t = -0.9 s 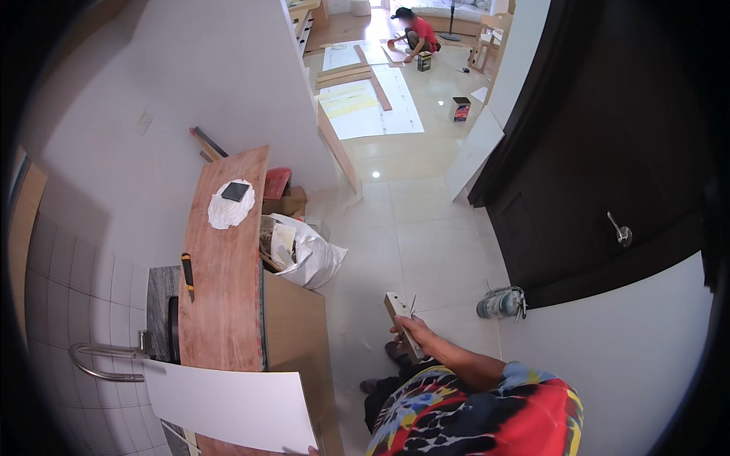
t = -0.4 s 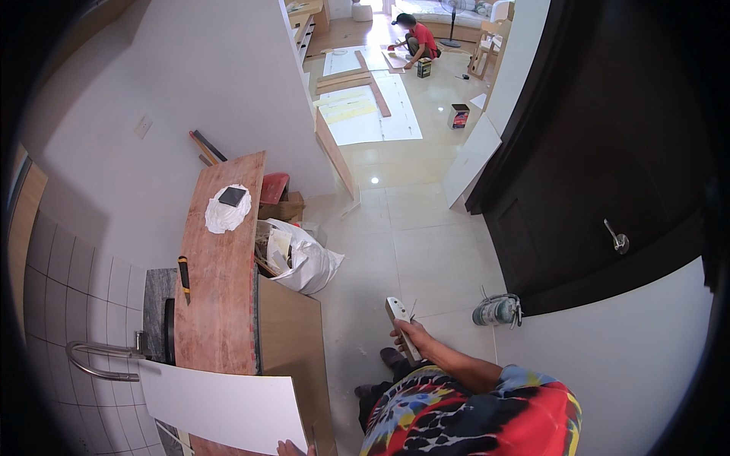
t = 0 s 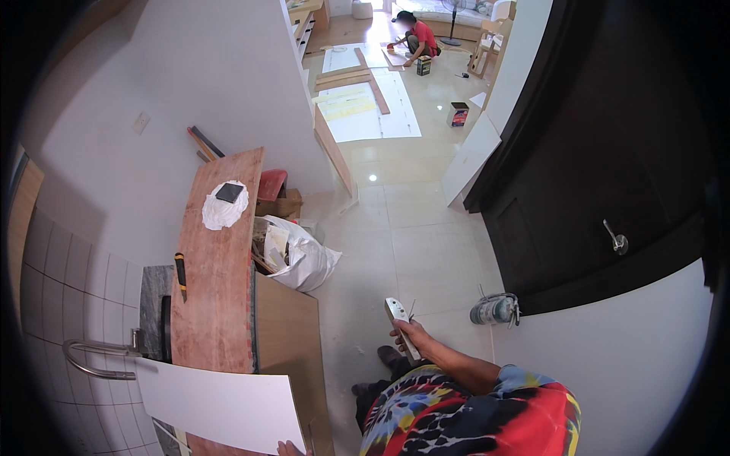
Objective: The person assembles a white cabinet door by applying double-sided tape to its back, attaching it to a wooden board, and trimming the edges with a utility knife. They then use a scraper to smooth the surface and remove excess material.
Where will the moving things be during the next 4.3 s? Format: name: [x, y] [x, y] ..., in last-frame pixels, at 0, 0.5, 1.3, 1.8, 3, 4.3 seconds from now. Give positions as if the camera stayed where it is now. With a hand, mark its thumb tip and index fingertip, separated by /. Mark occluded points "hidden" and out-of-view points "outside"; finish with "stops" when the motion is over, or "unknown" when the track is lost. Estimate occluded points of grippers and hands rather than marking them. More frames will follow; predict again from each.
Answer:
metal hand plane: [401, 327] [390, 343] [301, 370] [299, 401] [309, 435] [314, 447]
left hand: [310, 451]/[288, 440] [269, 434]/[253, 425] [257, 400]/[225, 381] [255, 398]/[223, 377] [253, 394]/[221, 376] [250, 394]/[218, 376]
right hand: [395, 321]/[395, 324] [382, 335]/[383, 338] [291, 357]/[311, 348] [289, 395]/[314, 385] [301, 440]/[321, 426] [305, 449]/[321, 434]

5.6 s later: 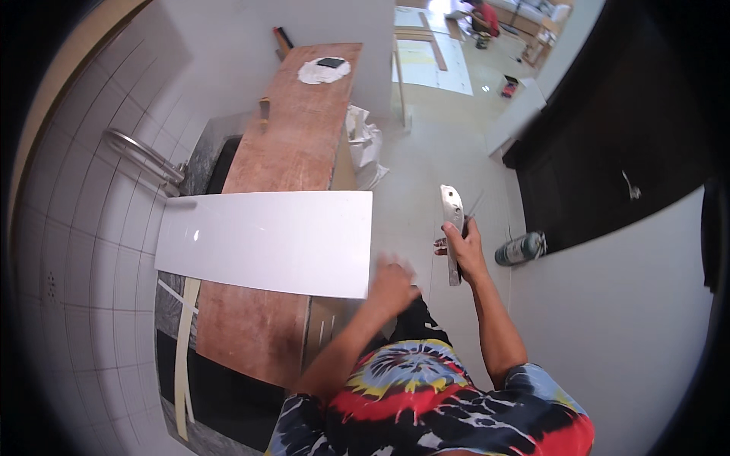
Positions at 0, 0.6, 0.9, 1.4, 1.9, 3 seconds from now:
metal hand plane: [454, 231] [288, 145] stops
dark gray sanding block: [331, 63] [331, 63] [336, 60] [336, 61] [358, 242] [374, 263]
left hand: [420, 293]/[415, 274] [293, 262]/[266, 260] [296, 270]/[266, 268] [295, 268]/[264, 265] [299, 247]/[270, 238] [304, 236]/[268, 229]
right hand: [444, 225]/[449, 222] [290, 164]/[284, 148] [315, 76]/[322, 67] [338, 56]/[339, 51] [373, 206]/[370, 201] [360, 272]/[372, 247]

